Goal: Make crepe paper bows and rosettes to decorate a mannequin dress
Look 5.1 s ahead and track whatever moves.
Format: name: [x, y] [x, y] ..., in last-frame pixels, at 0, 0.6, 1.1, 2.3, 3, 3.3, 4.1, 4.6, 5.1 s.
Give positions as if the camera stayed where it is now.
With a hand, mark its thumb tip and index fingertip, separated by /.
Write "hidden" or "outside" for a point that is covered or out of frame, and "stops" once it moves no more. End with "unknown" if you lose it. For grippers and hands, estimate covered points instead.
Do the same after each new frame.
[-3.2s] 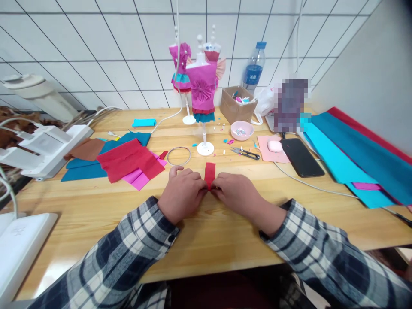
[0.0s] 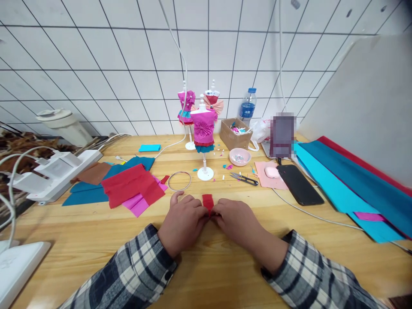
red crepe paper strip: [208, 203] [208, 205] [209, 207] [211, 207] [210, 208] [210, 211] [211, 213] stops

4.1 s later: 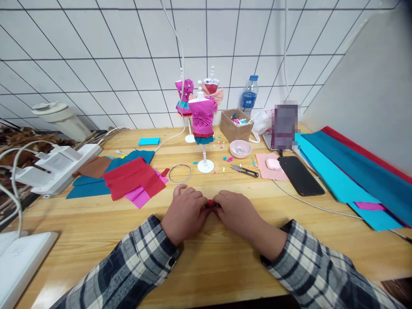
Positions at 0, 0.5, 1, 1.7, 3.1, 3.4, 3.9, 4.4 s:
red crepe paper strip: [210, 203] [211, 204] [211, 205] [212, 205] [209, 197] [208, 194] [209, 191] [210, 191]
left hand: [209, 208]/[207, 210] [210, 207]/[208, 210] [210, 207]/[208, 209] [209, 207]/[207, 210] [205, 199]/[205, 201] [206, 198]/[205, 200] [211, 196]/[208, 199] [212, 195]/[209, 198]
right hand: [216, 205]/[217, 209] [217, 205]/[216, 209] [216, 205]/[215, 209] [217, 205]/[216, 209] [244, 185]/[242, 183] [244, 187]/[243, 189] [212, 195]/[212, 197] [211, 193]/[214, 195]

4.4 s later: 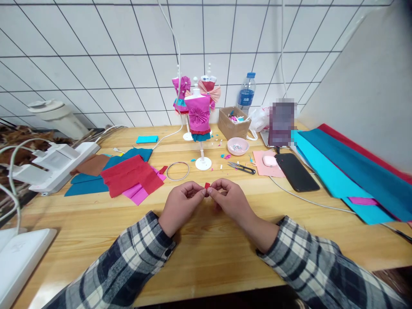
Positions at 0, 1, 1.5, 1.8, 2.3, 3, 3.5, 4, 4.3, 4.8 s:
red crepe paper strip: [207, 187] [203, 185] [214, 211] [212, 207] [205, 188] [216, 217] [208, 196] [205, 187] [209, 193] [208, 192]
left hand: [209, 191]/[206, 194] [201, 189]/[201, 189] [207, 210]/[214, 212] [206, 209]/[210, 211] [205, 191]/[203, 196] [206, 218]/[217, 220] [205, 200]/[206, 203] [205, 191]/[207, 196] [210, 194]/[210, 202] [208, 194]/[208, 203]
right hand: [208, 190]/[211, 192] [207, 195]/[204, 183] [215, 201]/[212, 202] [214, 203]/[213, 204] [211, 197]/[211, 200] [218, 210]/[214, 213] [213, 203]/[214, 207] [208, 193]/[205, 184] [207, 198]/[208, 194] [212, 190]/[209, 186]

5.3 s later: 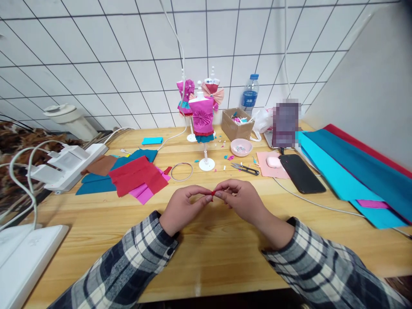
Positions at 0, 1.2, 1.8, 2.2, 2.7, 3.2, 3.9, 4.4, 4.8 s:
left hand: [215, 198]/[214, 196] [216, 200]/[214, 196] [211, 193]/[210, 197] [211, 191]/[212, 194] [212, 195]/[212, 197] [212, 198]/[213, 198] [212, 198]/[212, 201] [211, 192]/[208, 198] [209, 190]/[207, 180]
right hand: [216, 193]/[215, 193] [215, 195]/[215, 196] [213, 194]/[217, 195] [217, 187]/[219, 190] [213, 194]/[213, 194] [219, 198]/[217, 198] [215, 201]/[213, 197] [211, 201]/[213, 191] [213, 196]/[216, 192]

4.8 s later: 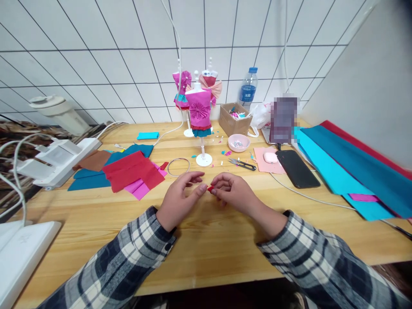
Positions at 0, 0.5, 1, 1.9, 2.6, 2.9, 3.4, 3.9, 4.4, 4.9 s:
red crepe paper strip: [210, 189] [206, 186] [209, 190] [198, 183] [200, 181] [203, 184] stops
black thread snips: [243, 164] [243, 164] [243, 164] [233, 168] [207, 189] stops
left hand: [206, 185]/[204, 175] [208, 188]/[206, 193] [204, 191]/[208, 190] [197, 183]/[198, 186] [199, 182]/[200, 185] [203, 185]/[203, 187] stops
right hand: [210, 191]/[213, 187] [211, 188]/[210, 188] [212, 191]/[209, 191] [233, 178]/[233, 174] [207, 191]/[211, 201] [208, 190]/[211, 200] [208, 189]/[211, 198] stops

